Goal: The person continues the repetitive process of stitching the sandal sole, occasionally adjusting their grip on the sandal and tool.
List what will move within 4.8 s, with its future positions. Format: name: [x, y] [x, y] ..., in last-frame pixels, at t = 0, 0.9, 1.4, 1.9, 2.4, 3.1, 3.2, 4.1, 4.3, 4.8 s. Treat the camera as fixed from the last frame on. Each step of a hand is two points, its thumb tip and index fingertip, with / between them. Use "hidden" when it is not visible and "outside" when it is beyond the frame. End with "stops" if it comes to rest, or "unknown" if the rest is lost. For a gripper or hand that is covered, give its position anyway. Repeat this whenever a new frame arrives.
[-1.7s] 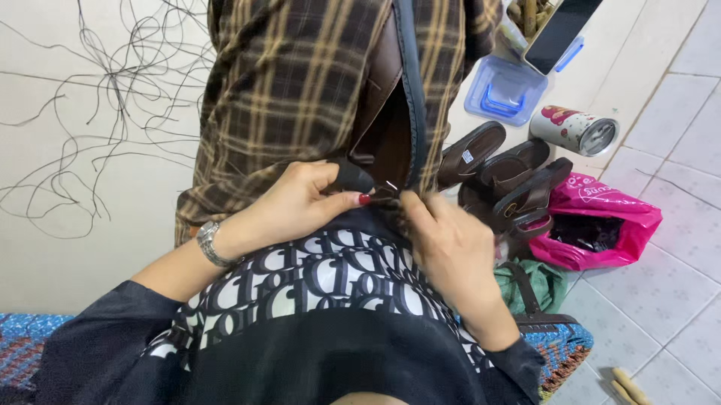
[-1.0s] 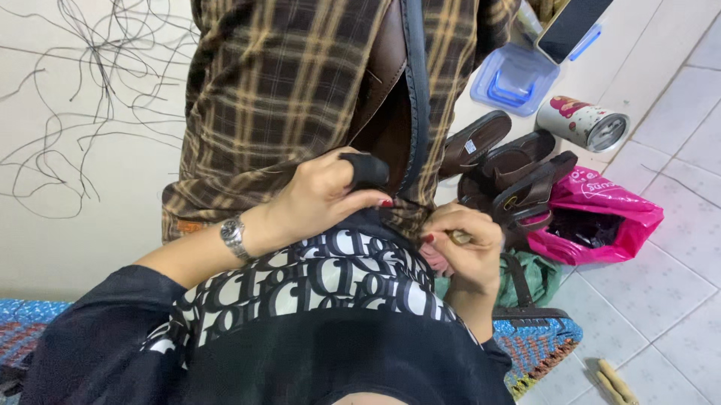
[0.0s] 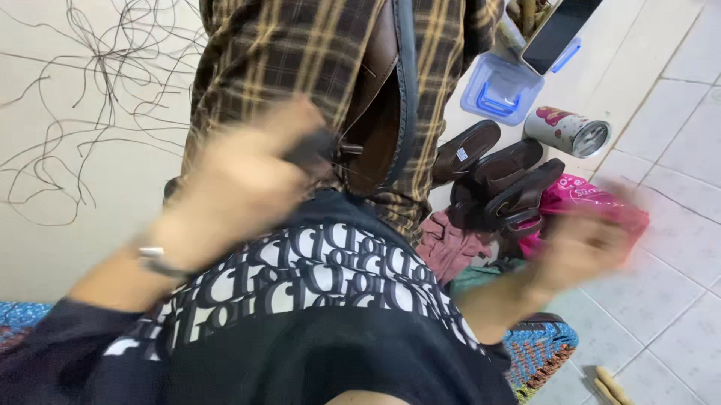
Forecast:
brown leather sandal with black sole: [385, 92] [385, 92] [385, 92] [398, 84] [399, 83] [391, 99] [391, 99] [393, 106] [388, 80] [391, 104]
wooden-handled stitching awl: [588, 234] [410, 262] [434, 202] [435, 194] [422, 193] [396, 203] [395, 201] [439, 239] [449, 233] [373, 214]
dark stitching thread: hidden hidden [312, 163] [379, 181] [377, 193] [371, 217] [373, 217] [389, 213] hidden hidden
left hand: [275, 183]/[267, 147] [374, 198]/[340, 195] [231, 98]/[160, 103] [368, 200]/[354, 160] [377, 190]/[354, 155] [351, 244]/[362, 241] [354, 228]/[349, 233] [376, 193]/[370, 183] [373, 198]/[345, 192] [350, 195]/[309, 203]
right hand: [583, 213]/[608, 199] [379, 259]/[376, 255] [428, 207]/[405, 184] [428, 205]/[404, 178] [418, 205]/[399, 175] [400, 212]/[398, 199] [403, 211]/[400, 199] [399, 245]/[407, 236] [417, 228]/[419, 226] [387, 214]/[393, 215]

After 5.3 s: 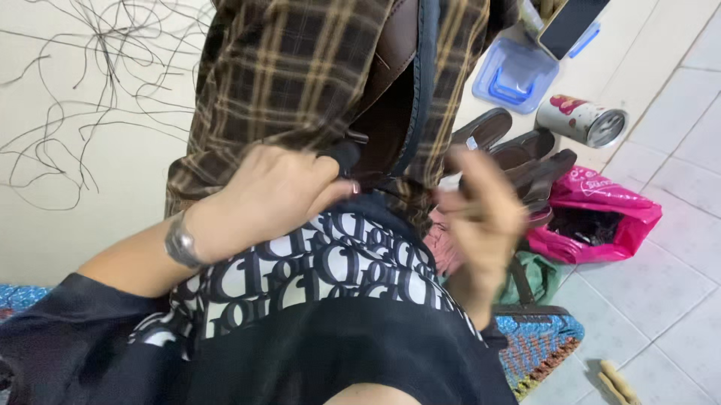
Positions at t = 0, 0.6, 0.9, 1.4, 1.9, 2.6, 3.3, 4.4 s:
brown leather sandal with black sole: [404, 81] [404, 81] [404, 81] [404, 81] [414, 71] [406, 80] [412, 66] [404, 70]
wooden-handled stitching awl: [404, 192] [426, 190] [429, 189] [434, 187] [431, 187] [410, 179] [471, 228] [714, 251]
dark stitching thread: hidden [386, 169] [371, 166] [348, 161] [359, 168] [382, 181] [407, 188] [310, 139]
left hand: [354, 192]/[319, 194] [368, 140]/[341, 155] [348, 174]/[334, 168] [321, 155]/[285, 131] [381, 177]/[361, 141] [364, 221]/[378, 210] [381, 168]/[359, 169] [99, 16]/[60, 7]
right hand: [466, 179]/[469, 160] [393, 172]/[394, 176] [391, 301]/[362, 290] [428, 196]/[407, 171] [421, 205]/[410, 161] [423, 190]/[417, 174] [442, 230]/[443, 199] [718, 236]/[692, 246]

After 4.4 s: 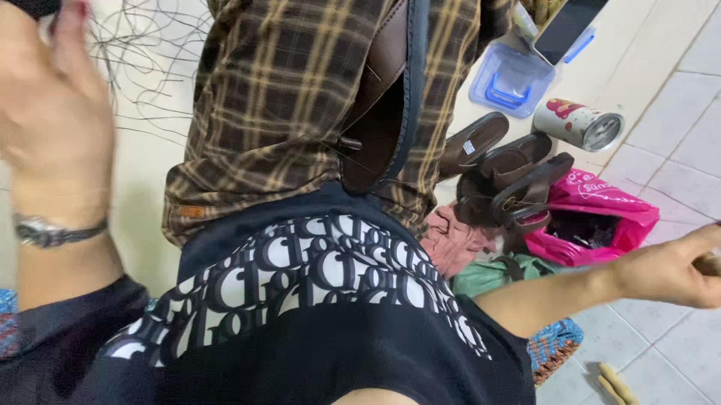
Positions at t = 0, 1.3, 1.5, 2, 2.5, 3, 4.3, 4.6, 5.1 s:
brown leather sandal with black sole: [394, 90] [394, 90] [394, 90] [415, 82] [418, 68] [414, 87] [416, 82] [412, 83] [408, 88]
wooden-handled stitching awl: [707, 264] [452, 204] [439, 194] [433, 193] [418, 180] [406, 193] [463, 228] [458, 215] [439, 218]
dark stitching thread: [310, 152] [307, 143] [318, 155] [337, 168] [356, 180] [372, 191] [408, 199] [405, 199] [387, 194]
left hand: [112, 35]/[75, 28] [96, 37]/[67, 25] [298, 106]/outside [380, 186]/[366, 148] [373, 184]/[353, 147] [359, 212]/[325, 201] [378, 203]/[382, 151] [382, 182]/[381, 165] [370, 180]/[357, 184]
right hand: [711, 249]/[686, 259] [444, 221]/[415, 198] [434, 198]/[407, 173] [429, 210]/[411, 169] [412, 185]/[401, 169] [408, 207]/[410, 194] [432, 237]/[439, 185] [415, 221]/[424, 215] [412, 214]/[399, 205]

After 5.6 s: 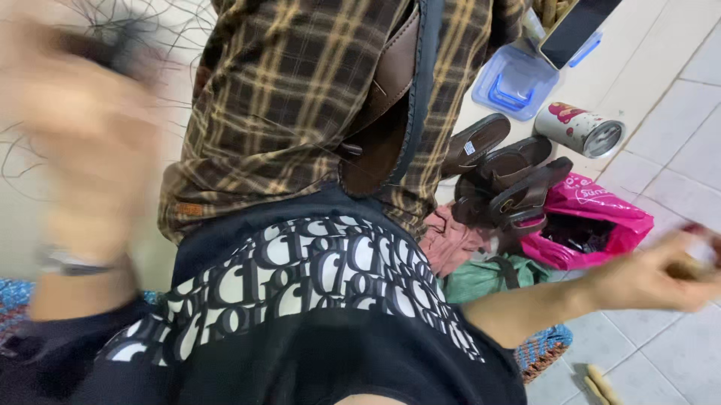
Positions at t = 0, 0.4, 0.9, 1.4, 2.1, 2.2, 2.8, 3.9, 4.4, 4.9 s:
brown leather sandal with black sole: [401, 92] [401, 92] [401, 92] [401, 92] [413, 73] [410, 72] [413, 77] [413, 77] [410, 76] [379, 80]
wooden-handled stitching awl: [687, 268] [429, 202] [424, 246] [438, 192] [424, 186] [420, 186] [414, 180] [456, 199] [463, 228] [527, 211]
dark stitching thread: [383, 188] [383, 185] [350, 172] [320, 161] [347, 176] [350, 177] [385, 196] [404, 178] [411, 205] hidden
left hand: [224, 122]/[204, 144] [370, 178]/[338, 189] [374, 199]/[336, 194] [183, 67]/[88, 46] [379, 174]/[353, 146] [388, 154]/[354, 141] [358, 217]/[372, 207] [374, 193]/[384, 176] [391, 180]/[379, 155] [375, 191]/[343, 181]
right hand: [677, 234]/[672, 236] [392, 189]/[394, 189] [377, 241]/[372, 231] [433, 201]/[405, 173] [428, 200]/[401, 167] [423, 198]/[399, 167] [421, 193]/[416, 174] [452, 226]/[432, 182] [423, 229]/[426, 228] [512, 207]/[520, 182]

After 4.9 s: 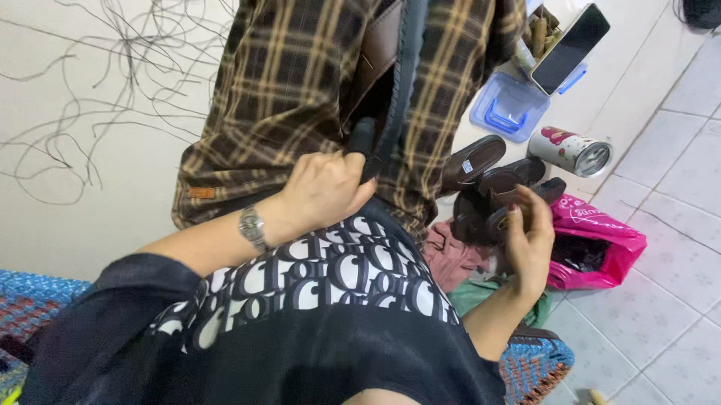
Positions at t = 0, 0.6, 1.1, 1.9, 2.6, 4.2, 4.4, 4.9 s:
brown leather sandal with black sole: [385, 88] [367, 111] [350, 102] [350, 105] [343, 109] [359, 110] stops
wooden-handled stitching awl: [518, 216] [378, 199] [359, 181] [358, 170] [367, 181] [640, 291] [549, 233] [393, 183]
left hand: [378, 189]/[349, 179] [351, 201]/[320, 202] [343, 190]/[316, 191] [328, 201]/[313, 184] [313, 166]/[315, 156] [336, 168]/[319, 142] [304, 139]/[298, 108] [315, 160]/[257, 73]
right hand: [504, 213]/[511, 190] [378, 204]/[363, 177] [361, 186]/[347, 160] [347, 179]/[346, 139] [362, 187]/[363, 171] [713, 323]/[691, 315] [554, 223]/[557, 207] [389, 194]/[372, 165]

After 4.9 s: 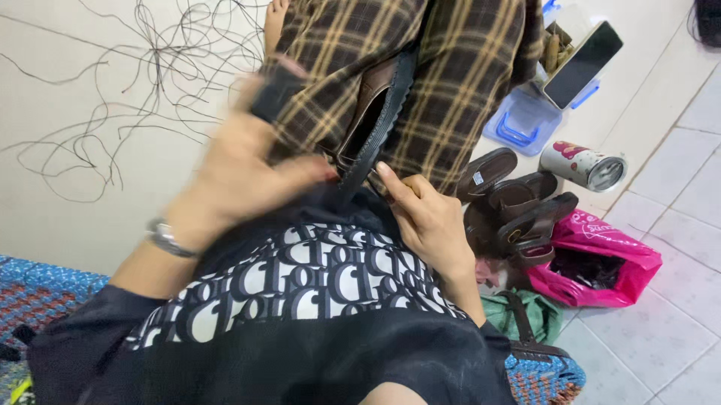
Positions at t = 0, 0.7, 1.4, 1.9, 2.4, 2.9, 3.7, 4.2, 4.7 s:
wooden-handled stitching awl: [403, 189] [368, 180] [372, 175] [370, 178] [372, 183] [374, 186] [383, 190] [385, 197] [639, 288]
dark stitching thread: [332, 158] hidden hidden [313, 182] [330, 176] [347, 171] [358, 177] [364, 181] [446, 222]
left hand: [330, 162]/[279, 80] [354, 183]/[331, 180] [330, 202]/[313, 174] [309, 194]/[317, 185] [340, 189]/[341, 171] [329, 183]/[307, 174] [343, 179]/[325, 171] [342, 176]/[318, 156] [350, 179]/[316, 117]
right hand: [399, 200]/[383, 170] [368, 187]/[353, 161] [365, 178]/[368, 143] [374, 175]/[359, 145] [372, 184]/[373, 170] [374, 187]/[378, 173] [391, 209]/[383, 183] [397, 211]/[393, 192] [720, 295]/[695, 285]

